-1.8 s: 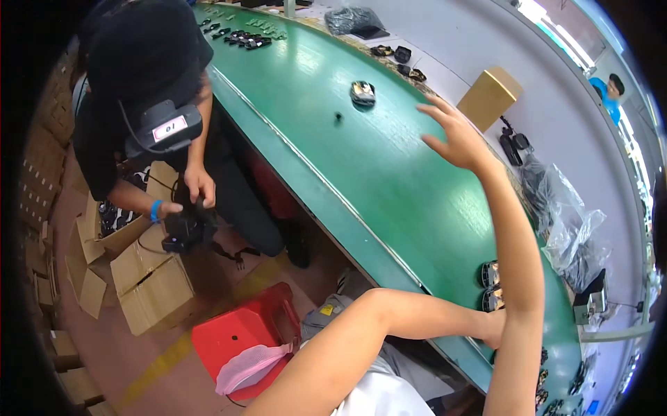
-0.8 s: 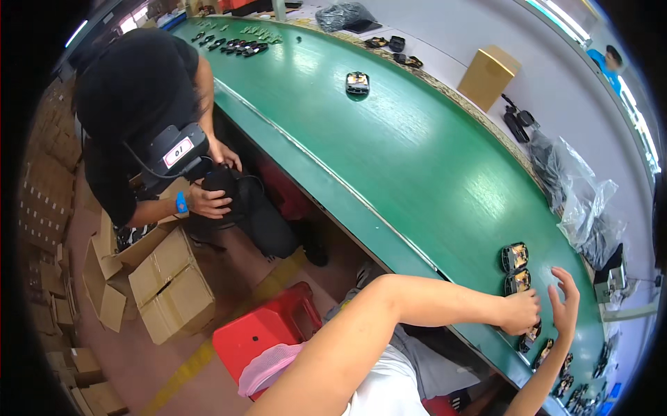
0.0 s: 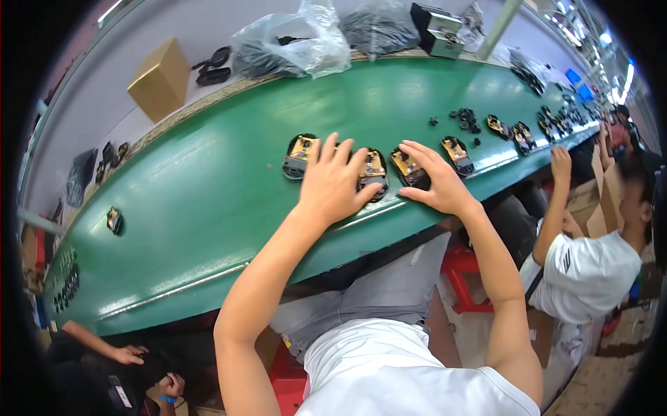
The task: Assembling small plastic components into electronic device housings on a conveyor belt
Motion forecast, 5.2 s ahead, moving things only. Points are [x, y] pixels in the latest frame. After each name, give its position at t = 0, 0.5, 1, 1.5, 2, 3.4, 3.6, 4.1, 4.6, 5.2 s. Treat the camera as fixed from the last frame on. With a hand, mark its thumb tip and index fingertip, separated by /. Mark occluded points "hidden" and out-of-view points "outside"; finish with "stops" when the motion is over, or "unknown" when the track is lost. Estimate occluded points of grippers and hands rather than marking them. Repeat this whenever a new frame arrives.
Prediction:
open mouse housing with circuit board: [327, 156] [314, 155] [297, 163] [280, 172] hidden hidden hidden hidden hidden [302, 151]
open mouse housing with circuit board: [372, 175] [356, 165] [316, 180] [320, 187] [331, 187] [338, 188] [341, 186] [345, 184] [351, 186] [356, 181]
open mouse housing with circuit board: [410, 167] [381, 148] [402, 130] stops
black scroll wheel: [432, 122] [432, 122] [432, 122] [421, 119] [294, 160] [302, 164] [303, 166] [309, 167] [311, 174] [332, 158]
left hand: [376, 186]/[363, 150] [364, 187]/[356, 150] [317, 206]/[312, 170] [317, 205]/[304, 176] [319, 185]/[309, 173] [329, 170]/[316, 170] [328, 169]/[316, 169] [332, 174]/[321, 172] [336, 180]/[324, 176] [341, 182]/[333, 164]
right hand: [402, 192]/[403, 148] [369, 154]/[372, 126] [436, 121]/[436, 106] [430, 123]/[427, 116] [326, 155]/[316, 155] [337, 148]/[335, 146] [338, 157]/[332, 148] [347, 157]/[341, 145] [353, 167]/[345, 154] [356, 169]/[347, 156]

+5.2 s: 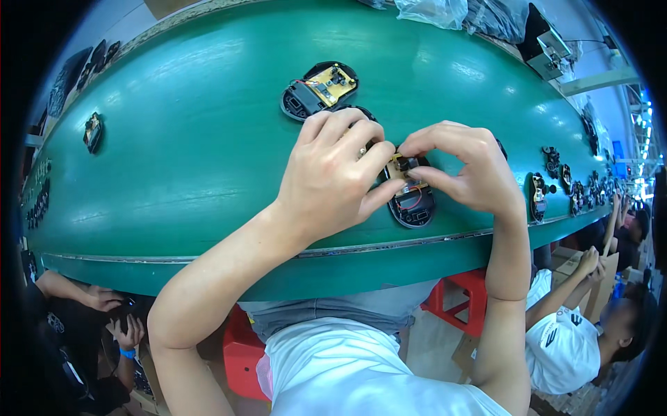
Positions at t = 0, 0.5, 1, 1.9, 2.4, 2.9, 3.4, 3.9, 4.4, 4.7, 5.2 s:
open mouse housing with circuit board: [410, 190] [408, 195] [404, 195] [397, 197] [399, 197] [393, 195] [402, 192] [396, 202] [394, 206] [386, 209] [398, 206]
black scroll wheel: [406, 163] [408, 164] [399, 161] [392, 164] [389, 166] [386, 163] [394, 173] [396, 178] [394, 186] [394, 177] [402, 173]
left hand: [386, 178]/[388, 151] [392, 173]/[391, 159] [382, 170]/[382, 162] [378, 173]/[377, 170] [376, 179]/[384, 160] [357, 196]/[379, 162] [332, 210]/[378, 183] [347, 220]/[374, 201] [348, 197]/[372, 182] [378, 163]/[393, 150] [379, 167]/[390, 157]
right hand: [415, 170]/[411, 147] [417, 170]/[419, 154] [400, 169]/[401, 158] [402, 175]/[404, 159] [398, 172]/[398, 159] [393, 169]/[393, 158] [402, 179]/[405, 173] [404, 185]/[406, 173] [392, 196]/[395, 171] [393, 184]/[405, 168] [404, 185]/[413, 175]

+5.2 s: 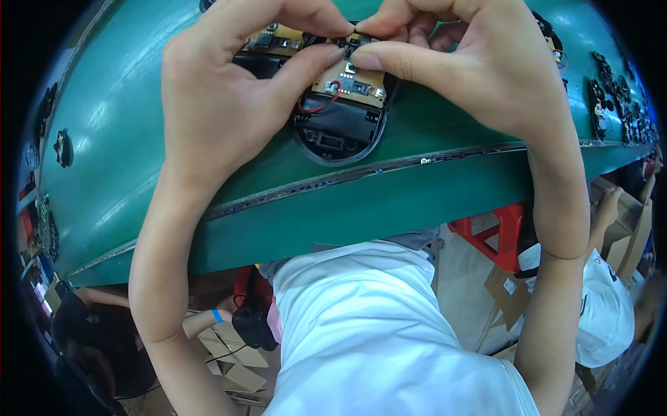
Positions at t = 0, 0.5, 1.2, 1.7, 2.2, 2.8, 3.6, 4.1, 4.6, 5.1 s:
open mouse housing with circuit board: [271, 47] [271, 47] [271, 47] [271, 47] [314, 38] hidden hidden hidden hidden [306, 40]
open mouse housing with circuit board: [344, 99] [372, 89] [368, 96] [415, 79] [521, 119] stops
bunch of black scroll wheels: [601, 71] [601, 71] [601, 71] [601, 71] [601, 71] [618, 87] [610, 74] [605, 66] [603, 72] hidden
black scroll wheel: [356, 44] [367, 36] [395, 35] [415, 35] [440, 46] stops
left hand: [324, 48]/[328, 23] [322, 46]/[331, 31] [336, 42]/[326, 25] [330, 43]/outside [321, 47]/outside [431, 27]/outside [454, 4]/outside [443, 23]/outside [446, 36]/outside [325, 57]/outside
right hand: [367, 64]/[383, 45] [382, 48]/[392, 26] outside [416, 55]/[418, 17] [488, 41]/outside [609, 81]/[618, 69] unknown

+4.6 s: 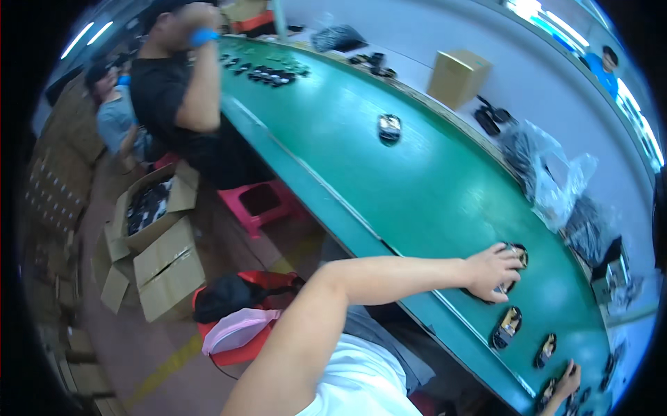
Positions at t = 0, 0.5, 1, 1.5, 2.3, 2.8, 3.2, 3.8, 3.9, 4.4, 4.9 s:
open mouse housing with circuit board: [389, 128] [389, 128] [389, 128] [389, 128] [389, 128] [406, 131] [357, 140] [325, 108] stops
open mouse housing with circuit board: [515, 255] [503, 234] [483, 203] [476, 209] [479, 229] [487, 232] stops
open mouse housing with circuit board: hidden [473, 263] [461, 240] [476, 276] stops
open mouse housing with circuit board: [507, 327] [507, 327] [513, 333] [517, 339] [557, 360] stops
bunch of black scroll wheels: [571, 370] [585, 326] [503, 250] [519, 271] stops
black scroll wheel: hidden hidden hidden hidden hidden [392, 128] [392, 128] [398, 139] [399, 141] hidden hidden
left hand: [501, 301]/[516, 280] [471, 273]/[491, 250] [469, 237]/[476, 215] [469, 218]/[478, 200] [481, 225]/[471, 223] [434, 164]/[435, 149] [364, 172]/[367, 160] [391, 128]/[392, 122] [395, 143]/[400, 136] [462, 196]/[467, 205] [517, 262]/[527, 263]
right hand: [573, 361]/[573, 364] [586, 308]/[576, 315] [491, 245]/[499, 245] [514, 330]/[528, 314] [488, 292]/[495, 283] [497, 284]/[498, 280] [495, 290]/[497, 289] [503, 285]/[506, 279] [503, 288]/[505, 282] [488, 289]/[497, 282] [487, 292]/[496, 288]

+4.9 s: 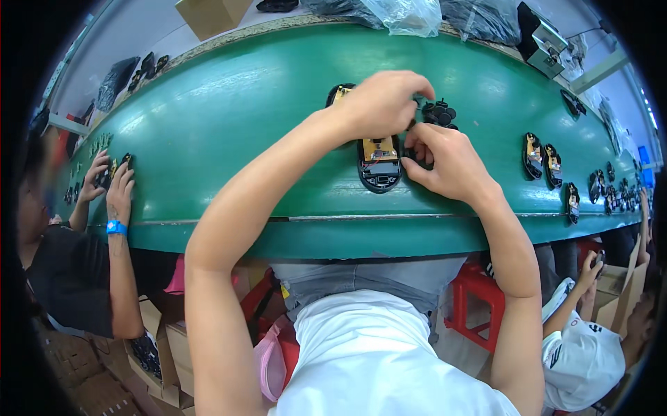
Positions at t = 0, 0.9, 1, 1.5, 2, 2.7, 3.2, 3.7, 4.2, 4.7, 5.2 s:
open mouse housing with circuit board: [340, 98] [340, 98] [340, 98] [340, 98] [340, 98] [340, 98] [369, 111] [366, 127] [369, 138] [375, 140] [378, 139]
open mouse housing with circuit board: [379, 161] [386, 163] [386, 163] [386, 164] [388, 164] [392, 165] [438, 164] stops
black scroll wheel: [411, 153] [386, 134] [385, 132] [386, 136] [390, 136] [391, 137] [439, 143] stops
black scroll wheel: hidden hidden hidden hidden hidden hidden hidden [438, 95] [381, 102] [369, 114] [372, 115]
left hand: [412, 103]/[426, 95] [373, 144]/[374, 128] [371, 141]/[377, 120] [375, 141]/[391, 113] [377, 143]/[383, 117] [384, 145]/[388, 123] [363, 115]/[372, 99] [354, 114]/[355, 111] [362, 122]/[369, 102] [368, 120]/[371, 95] [375, 118]/[374, 97]
right hand: [408, 161]/[414, 148] [389, 142]/[390, 122] [386, 143]/[389, 123] [389, 143]/[393, 130] [391, 147]/[395, 132] [399, 145]/[403, 139] [443, 108]/[441, 98] [442, 103]/[441, 91] [382, 115]/[389, 94] [377, 124]/[378, 111] [388, 124]/[381, 108]

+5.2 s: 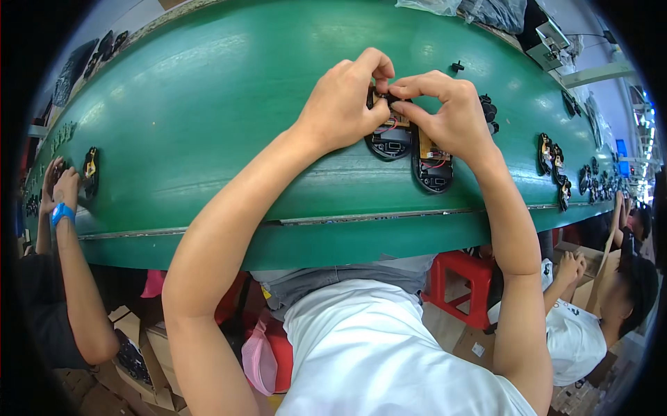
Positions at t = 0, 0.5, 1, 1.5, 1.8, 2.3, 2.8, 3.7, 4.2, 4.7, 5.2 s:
open mouse housing with circuit board: [91, 172] [91, 172] [91, 172] [91, 172] [91, 172] [91, 172] [123, 161] [279, 141] [328, 149] [385, 128] hidden
open mouse housing with circuit board: [389, 125] [396, 130] [410, 139] [416, 133] [417, 132] [444, 130] stops
black scroll wheel: [393, 99] [398, 100] [405, 101] [411, 103] [415, 103] [444, 110] stops
black scroll wheel: hidden hidden hidden hidden hidden [469, 89] [469, 89] [478, 86] [466, 68] [454, 63] hidden
left hand: [383, 100]/[385, 75] [387, 93]/[384, 77] [397, 93]/[399, 77] [400, 97]/[397, 84] [398, 109]/[402, 88] [365, 89]/[365, 71] [116, 129]/[103, 116] [246, 147]/[235, 105] [316, 128]/[322, 106] [353, 91]/[354, 80] [368, 92]/[374, 77]
right hand: [400, 108]/[394, 89] [400, 94]/[398, 91] [412, 95]/[411, 92] [410, 95]/[409, 92] [417, 101]/[410, 77] [467, 71]/[482, 48] [425, 67]/[439, 51] [455, 63]/[447, 59] [458, 67]/[445, 49] [438, 63]/[435, 53] [377, 141]/[382, 118]

